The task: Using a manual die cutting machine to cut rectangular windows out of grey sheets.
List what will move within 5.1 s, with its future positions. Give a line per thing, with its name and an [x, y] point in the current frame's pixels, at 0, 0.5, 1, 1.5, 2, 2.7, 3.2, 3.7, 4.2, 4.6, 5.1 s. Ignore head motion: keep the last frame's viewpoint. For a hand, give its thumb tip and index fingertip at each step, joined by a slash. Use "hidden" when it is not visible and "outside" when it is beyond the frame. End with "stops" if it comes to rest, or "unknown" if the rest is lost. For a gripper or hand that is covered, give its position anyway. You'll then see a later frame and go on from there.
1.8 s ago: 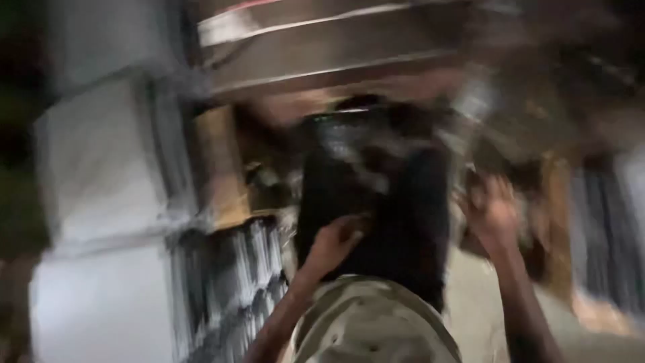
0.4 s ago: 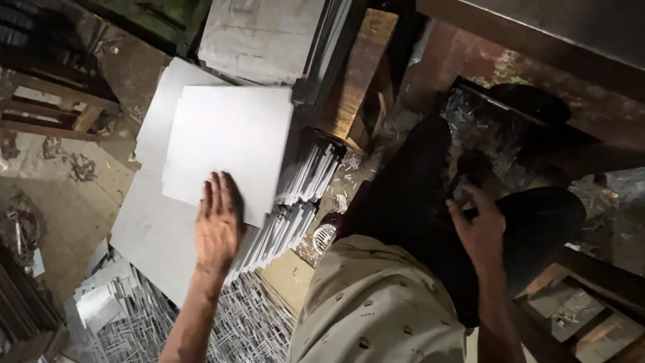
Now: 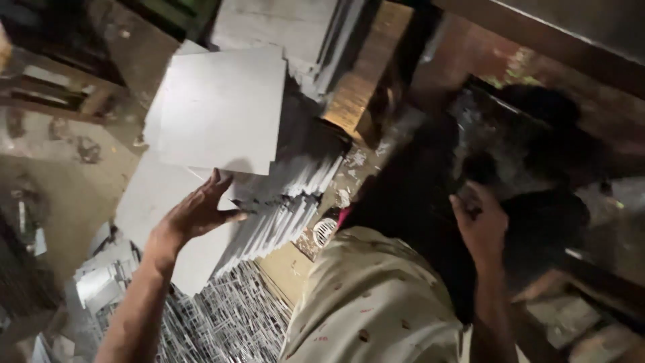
grey sheet: hidden hidden hidden hidden hidden outside outside outside [621, 309] [601, 285] outside
grey sheet: [222, 111] [213, 118] [200, 130] [208, 134] [237, 128] [450, 112] [473, 126] outside outside outside outside
left hand: [244, 216]/[230, 170] [282, 171]/[236, 122] [290, 204]/[234, 153] [254, 203]/[226, 175] [233, 181]/[229, 152] [380, 137]/[376, 124] [400, 153]/[407, 142] [523, 59]/[524, 36] outside outside [611, 116]/[624, 113]
right hand: [453, 201]/[469, 185] [453, 206]/[467, 190] [443, 199]/[456, 184] [440, 198]/[452, 187] [456, 198]/[468, 185] outside outside [641, 352]/[585, 321] [567, 348]/[553, 338] [551, 334]/[552, 325] outside

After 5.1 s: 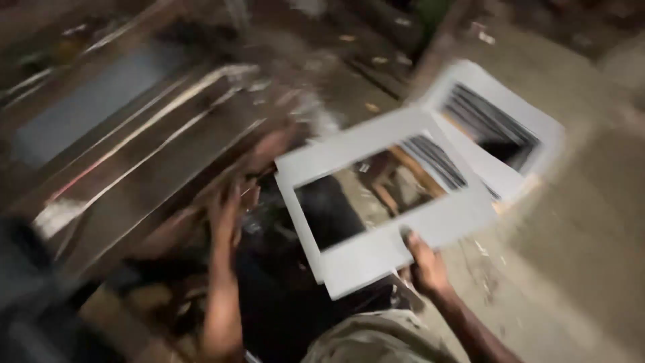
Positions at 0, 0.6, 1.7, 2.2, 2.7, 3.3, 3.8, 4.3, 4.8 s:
grey sheet: [383, 200] [496, 132] stops
grey sheet: [91, 106] [91, 106] [91, 106] [91, 106] [127, 67] [326, 167] [341, 196] [350, 213] [370, 201]
grey sheet: hidden hidden outside outside [212, 308] [180, 189] [167, 91] [168, 79] [128, 77]
left hand: [235, 186]/[239, 175] [282, 276]/[286, 269] outside unknown
right hand: [412, 241]/[403, 235] [386, 207]/[374, 227] [264, 266]/[268, 273] [206, 148]/[210, 156] [140, 66]/[144, 96] [383, 203]/[366, 216] unknown

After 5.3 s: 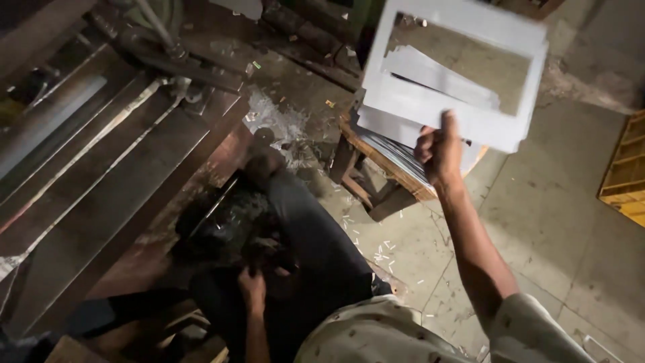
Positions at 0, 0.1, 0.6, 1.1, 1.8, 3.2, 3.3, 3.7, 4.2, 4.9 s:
grey sheet: [456, 69] [386, 111] stops
grey sheet: [48, 126] [48, 126] hidden hidden hidden [252, 187] [288, 184] [323, 194] [325, 218] [354, 169]
grey sheet: hidden hidden outside outside outside [117, 306] [102, 261] [72, 147] [59, 121] [40, 127]
left hand: [257, 260]/[258, 263] [260, 260]/[256, 260] outside outside outside [142, 349]/[144, 340] [111, 318]/[111, 306] [93, 196]/[100, 207] [50, 135]/[73, 138] [251, 241]/[257, 242]
right hand: [452, 113]/[427, 134] [407, 150]/[395, 164] [267, 280]/[275, 279] [254, 287]/[262, 298] [261, 291]/[273, 296] [281, 203]/[281, 214] [318, 209]/[319, 220] [348, 225]/[343, 219] [349, 237]/[354, 236] [385, 199]/[367, 208]

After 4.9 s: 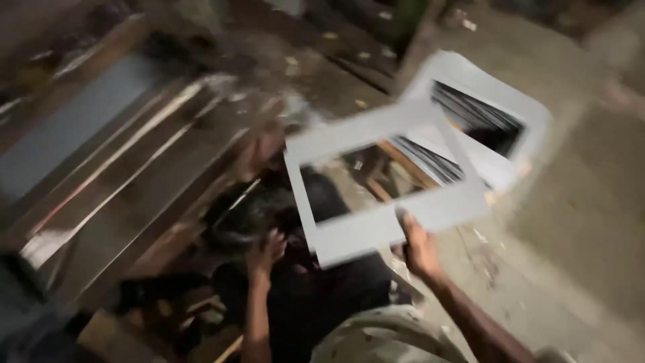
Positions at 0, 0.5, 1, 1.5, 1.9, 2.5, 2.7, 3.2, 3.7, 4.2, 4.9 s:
grey sheet: [383, 179] [456, 126] stops
grey sheet: [71, 126] [71, 126] [71, 126] [71, 126] [71, 126] [71, 126] [71, 126] [71, 126] [116, 98] [284, 176] [339, 214]
grey sheet: hidden hidden hidden outside outside outside outside outside [214, 328] [155, 287] [115, 115]
left hand: [272, 235]/[278, 237] [289, 260]/[286, 259] [290, 265]/[285, 262] [239, 348]/[216, 336] outside outside outside outside outside [147, 346]/[145, 341] [110, 139]/[107, 140]
right hand: [411, 216]/[391, 222] [428, 191]/[423, 207] [421, 154]/[458, 112] [317, 210]/[318, 186] [261, 281]/[254, 261] [264, 289]/[257, 272] [258, 302]/[247, 288] [184, 183]/[189, 198] [122, 101]/[124, 123] [324, 230]/[324, 204] [379, 246]/[376, 235]

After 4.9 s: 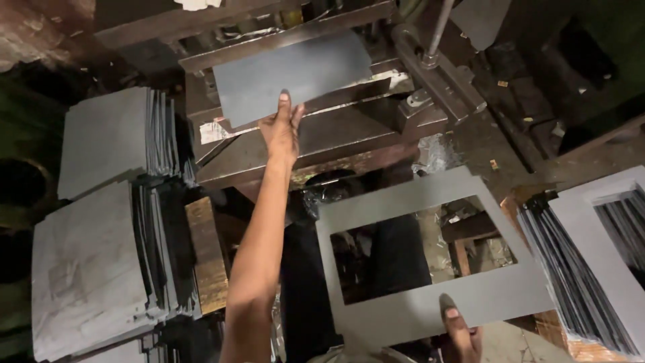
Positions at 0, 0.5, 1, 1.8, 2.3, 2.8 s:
grey sheet: [431, 257] [415, 262] [425, 275] outside [621, 247] [621, 247]
grey sheet: [292, 76] [283, 61] [273, 80] [273, 80] hidden hidden
left hand: [284, 95]/[279, 93] [272, 70]/[284, 81] [326, 177]/[331, 178] [333, 256]/[331, 251] [331, 259]/[328, 254] [336, 281]/[338, 273]
right hand: [452, 311]/[451, 297] [431, 328]/[435, 313] [450, 317]/[454, 309] outside/[607, 286] [519, 249]/[591, 234] [476, 254]/[520, 242]

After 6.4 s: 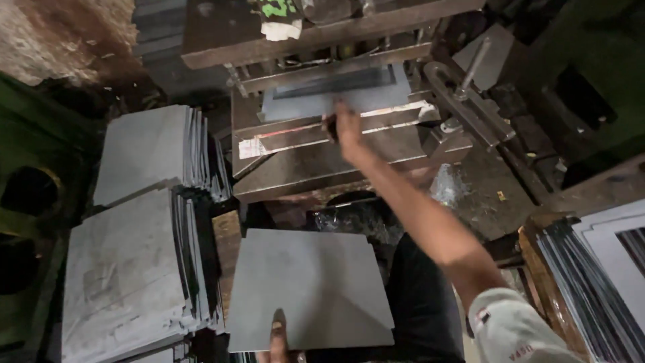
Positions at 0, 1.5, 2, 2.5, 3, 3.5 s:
grey sheet: [336, 93] [444, 273] [540, 294] outside outside hidden
grey sheet: [307, 290] [355, 81] [378, 101] [378, 101] [378, 101] hidden
left hand: [288, 332]/[274, 323] [334, 90]/[342, 100] [366, 229]/[369, 231] [353, 284]/[348, 279] [359, 284]/[356, 278] [200, 355]/[178, 336]
right hand: [340, 106]/[329, 125] [467, 334]/[467, 326] [556, 348]/[523, 345] [556, 320]/[537, 330] [570, 268]/outside [387, 270]/[394, 248]

